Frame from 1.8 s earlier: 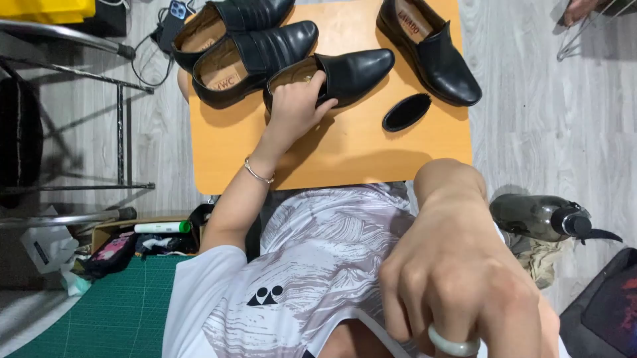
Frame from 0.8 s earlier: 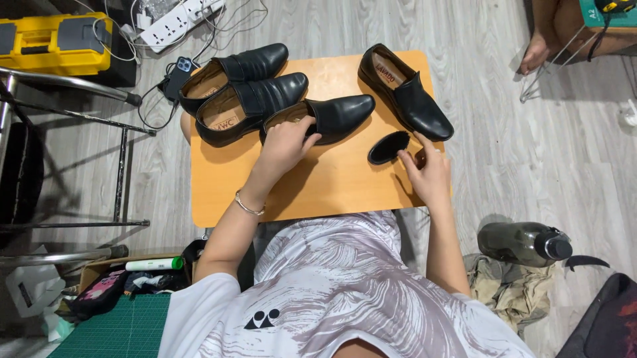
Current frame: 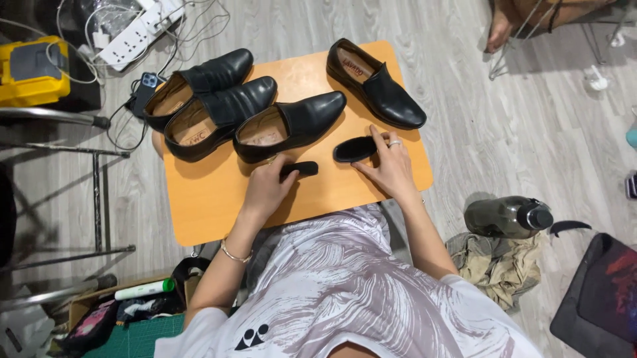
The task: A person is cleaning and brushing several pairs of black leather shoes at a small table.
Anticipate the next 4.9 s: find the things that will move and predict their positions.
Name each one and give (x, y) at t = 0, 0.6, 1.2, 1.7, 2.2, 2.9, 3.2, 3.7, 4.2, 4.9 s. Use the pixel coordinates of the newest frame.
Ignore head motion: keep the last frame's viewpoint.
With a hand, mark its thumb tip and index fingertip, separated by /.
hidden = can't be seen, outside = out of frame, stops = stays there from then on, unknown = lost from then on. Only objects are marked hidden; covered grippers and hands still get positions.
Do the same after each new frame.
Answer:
black oval shoe brush: (355, 149) (355, 144) (362, 138) (362, 139) (362, 139) (362, 139) (362, 139) (362, 139) (354, 134) (365, 134)
small black shoehorn: (298, 170) (299, 166) (292, 165) (284, 165) stops
left hand: (297, 174)/(292, 163) (298, 174)/(291, 163) (290, 171)/(287, 160) (291, 239)/(285, 245) (276, 223)/(272, 220) (274, 229)/(272, 222) (276, 238)/(275, 230) (275, 221)/(279, 215) (285, 172)/(284, 165) (310, 214)/(322, 202)
right hand: (353, 166)/(372, 126) (352, 162)/(366, 130) (358, 155)/(367, 127) (354, 202)/(354, 197) (351, 209)/(348, 204) (354, 205)/(354, 198) (357, 208)/(358, 199) (368, 221)/(355, 209) (356, 157)/(364, 121) (362, 149)/(380, 114)

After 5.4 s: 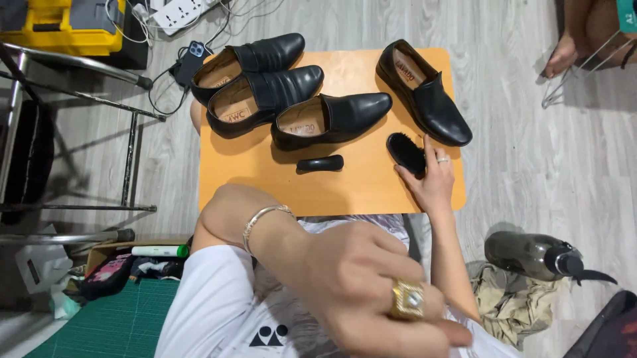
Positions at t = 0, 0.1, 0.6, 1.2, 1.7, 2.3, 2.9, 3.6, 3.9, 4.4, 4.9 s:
black oval shoe brush: (406, 154) (407, 154) (410, 154) (407, 150) (390, 113) (393, 106) (448, 102) (396, 118) (393, 116) (400, 115) (394, 116)
left hand: (462, 332)/(431, 327) (431, 291)/(424, 285) (336, 145)/(323, 125) (346, 138)/(326, 139) (345, 137)/(323, 142) (344, 136)/(323, 138) (287, 133)/(262, 130) (321, 171)/(323, 158) (326, 174)/(323, 162) (301, 122)/(302, 120) (329, 116)/(326, 111)
right hand: (396, 166)/(427, 135) (394, 167)/(426, 136) (393, 168)/(428, 135) (395, 166)/(427, 132) (380, 121)/(397, 99) (383, 112)/(396, 90) (474, 95)/(445, 98) (392, 119)/(399, 101) (384, 122)/(394, 101) (392, 121)/(403, 102) (385, 120)/(397, 101)

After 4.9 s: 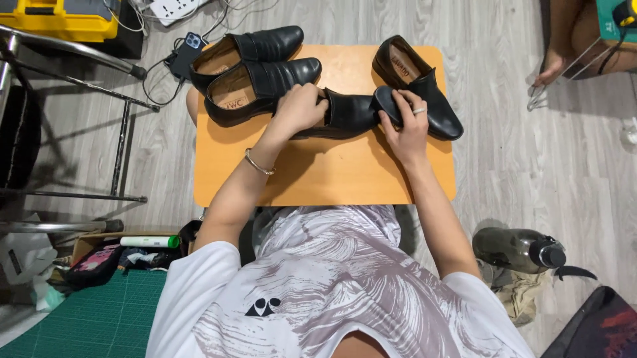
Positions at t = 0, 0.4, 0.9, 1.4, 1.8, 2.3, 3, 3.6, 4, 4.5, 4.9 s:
black leather Lavado loafer: (331, 113) (337, 114) (349, 114) (343, 112) (344, 114) (337, 117) (336, 126) (338, 131) (336, 128) stops
black oval shoe brush: (388, 105) (387, 104) (385, 104) (387, 101) (386, 102) (393, 98) (385, 100) (384, 96) (380, 99) (369, 101) (365, 109)
left hand: (325, 105)/(322, 102) (339, 107)/(339, 108) (367, 102)/(350, 96) (344, 119)/(349, 115) (333, 115)/(336, 111) (328, 120)/(320, 124) (334, 121)/(336, 129) (364, 119)/(356, 121) (354, 101)/(350, 112) (336, 85)/(340, 104) (332, 81)/(335, 97)
right hand: (380, 110)/(391, 91) (380, 110)/(391, 89) (378, 112)/(389, 88) (379, 110)/(391, 87) (379, 110)/(390, 87) (386, 104)/(399, 81) (384, 107)/(393, 83) (381, 106)/(394, 80) (373, 109)/(389, 83) (362, 116)/(370, 90) (360, 120)/(370, 93)

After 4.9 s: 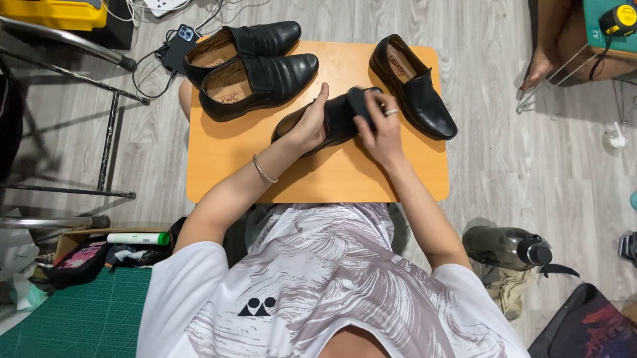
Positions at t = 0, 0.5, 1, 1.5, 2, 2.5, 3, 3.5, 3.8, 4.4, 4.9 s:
black oval shoe brush: (361, 106) (352, 111) (372, 101) (348, 119) (380, 100) (345, 119) (364, 104) (363, 105) (370, 103) (364, 106) (361, 110)
left hand: (329, 77)/(332, 94) (328, 76)/(337, 93) (336, 76)/(333, 89) (333, 72)/(334, 88) (338, 78)/(336, 90) (335, 77)/(336, 91) (338, 81)/(335, 93) (354, 99)/(345, 106) (351, 116)/(338, 113) (347, 116)/(337, 113) (350, 109)/(340, 112)
right hand: (356, 117)/(367, 91) (348, 121)/(358, 96) (359, 112)/(371, 90) (343, 128)/(351, 102) (366, 111)/(377, 87) (344, 127)/(348, 104) (359, 115)/(366, 92) (354, 116)/(364, 93) (359, 115)/(370, 92) (354, 118)/(363, 94) (350, 121)/(359, 97)

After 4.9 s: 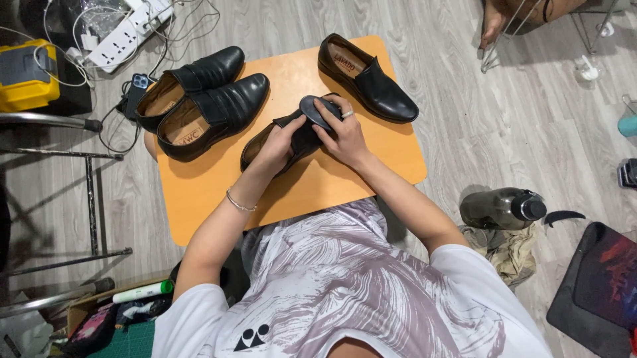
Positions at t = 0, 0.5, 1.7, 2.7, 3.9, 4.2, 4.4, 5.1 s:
black leather Lavado loafer: (295, 137) (292, 134) (295, 135) (281, 150) stops
black oval shoe brush: (318, 112) (314, 115) (327, 99) (328, 119) (355, 126) stops
left hand: (308, 115)/(303, 118) (298, 95)/(289, 119) (279, 101)/(304, 106) (292, 151)/(289, 149) (281, 205)/(297, 174) (369, 302)/(443, 268) (368, 307)/(460, 277) (365, 292)/(459, 256)
right hand: (312, 126)/(313, 101) (314, 126)/(315, 102) (324, 112)/(327, 88) (324, 129)/(331, 106) (419, 103)/(441, 105) (405, 104)/(424, 97) (412, 99)/(432, 94) (418, 104)/(433, 101)

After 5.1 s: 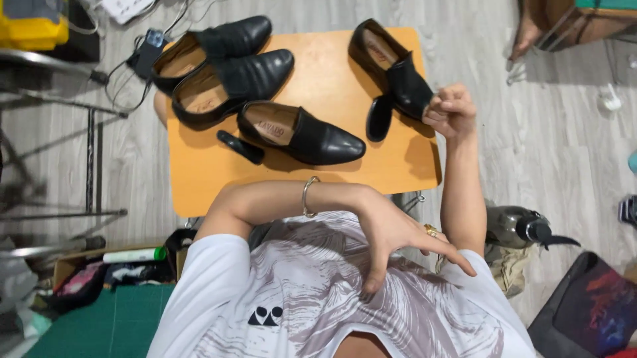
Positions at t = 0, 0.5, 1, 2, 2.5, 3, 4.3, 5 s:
black oval shoe brush: (378, 118) (378, 118) (378, 118) (378, 118) (378, 118) (378, 118) (373, 120) (377, 150)
small black shoehorn: (240, 147) (240, 147) (229, 140) (227, 156) (233, 119) (265, 127) hidden hidden
left hand: (366, 291)/(466, 270) (392, 240)/(422, 219) (273, 155)/(259, 161) (225, 165)/(220, 165) (228, 126)/(221, 126) (269, 125)/(260, 125) (300, 115)/(287, 136) (304, 119)/(293, 137)
right hand: (445, 107)/(459, 106) (430, 113)/(446, 117) (400, 161)/(395, 159) (388, 232)/(401, 239) (406, 259)/(429, 250) (381, 258)/(395, 260) (360, 133)/(385, 111) (369, 168)/(371, 136)

